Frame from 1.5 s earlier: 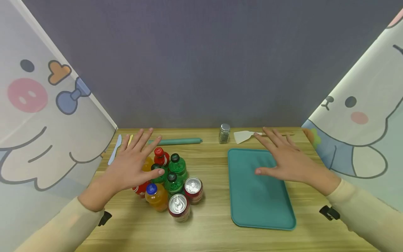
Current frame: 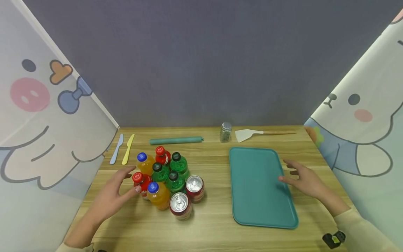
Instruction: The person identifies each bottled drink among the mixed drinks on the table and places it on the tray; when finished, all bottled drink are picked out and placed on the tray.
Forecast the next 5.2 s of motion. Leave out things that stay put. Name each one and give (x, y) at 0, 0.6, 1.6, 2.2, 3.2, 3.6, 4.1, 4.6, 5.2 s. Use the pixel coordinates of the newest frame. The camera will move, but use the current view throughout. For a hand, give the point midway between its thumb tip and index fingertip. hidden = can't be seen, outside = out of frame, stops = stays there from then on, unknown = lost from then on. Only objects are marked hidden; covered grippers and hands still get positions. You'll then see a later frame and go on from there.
red bottle with red cap: (142, 183) (142, 183) (143, 181) (141, 182) (128, 174) (130, 163) (160, 148) (202, 137) (236, 138)
left hand: (133, 179) (140, 186) (140, 186) (140, 187) (122, 174) (123, 163) (156, 144) (204, 133) (240, 135)
right hand: (284, 171) (287, 179) (284, 180) stops

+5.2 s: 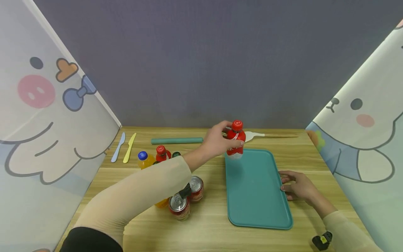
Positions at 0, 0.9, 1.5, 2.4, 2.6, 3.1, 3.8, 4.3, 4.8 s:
red bottle with red cap: (236, 139) (262, 147) (269, 150) stops
left hand: (241, 136) (268, 145) (275, 148) (279, 150) (277, 147) (267, 146) (232, 138) (191, 134) (156, 137)

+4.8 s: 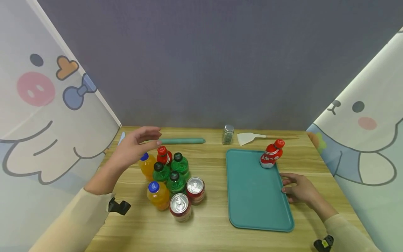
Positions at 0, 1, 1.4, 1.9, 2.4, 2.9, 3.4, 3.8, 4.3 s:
orange drink bottle with blue cap: (148, 165) (148, 165) (149, 165) (149, 165) (150, 164) (149, 164) (145, 157) (142, 146) (156, 133)
left hand: (158, 137) (146, 155) (147, 162) (146, 163) (146, 162) (145, 160) (136, 151) (132, 139) (146, 125)

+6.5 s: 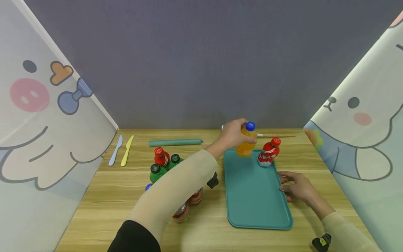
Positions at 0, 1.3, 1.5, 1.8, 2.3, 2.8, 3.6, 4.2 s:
orange drink bottle with blue cap: (247, 140) (254, 152) stops
left hand: (255, 134) (263, 147) (263, 146) (262, 147) (258, 147) (245, 141) (187, 128) (158, 142)

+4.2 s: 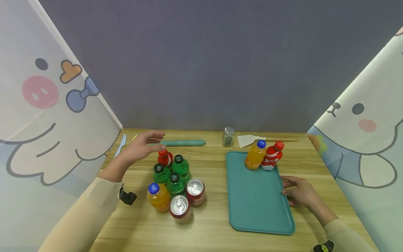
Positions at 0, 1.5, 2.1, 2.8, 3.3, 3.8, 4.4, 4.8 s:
red bottle with red cap: (165, 157) (165, 157) (163, 157) (158, 147) (160, 135) (173, 125) (207, 127) (227, 136)
left hand: (162, 142) (163, 158) (160, 157) (153, 141) (154, 128) (168, 116) (207, 117) (231, 127)

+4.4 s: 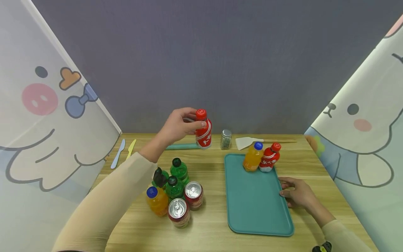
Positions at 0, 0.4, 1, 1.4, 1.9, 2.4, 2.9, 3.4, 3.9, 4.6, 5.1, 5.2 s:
red bottle with red cap: (203, 130) (224, 138) (235, 148) (237, 155) stops
left hand: (203, 120) (227, 130) (239, 142) (243, 149) (243, 150) (242, 150) (243, 150) (240, 147) (214, 147) (165, 161) (151, 176) (148, 179)

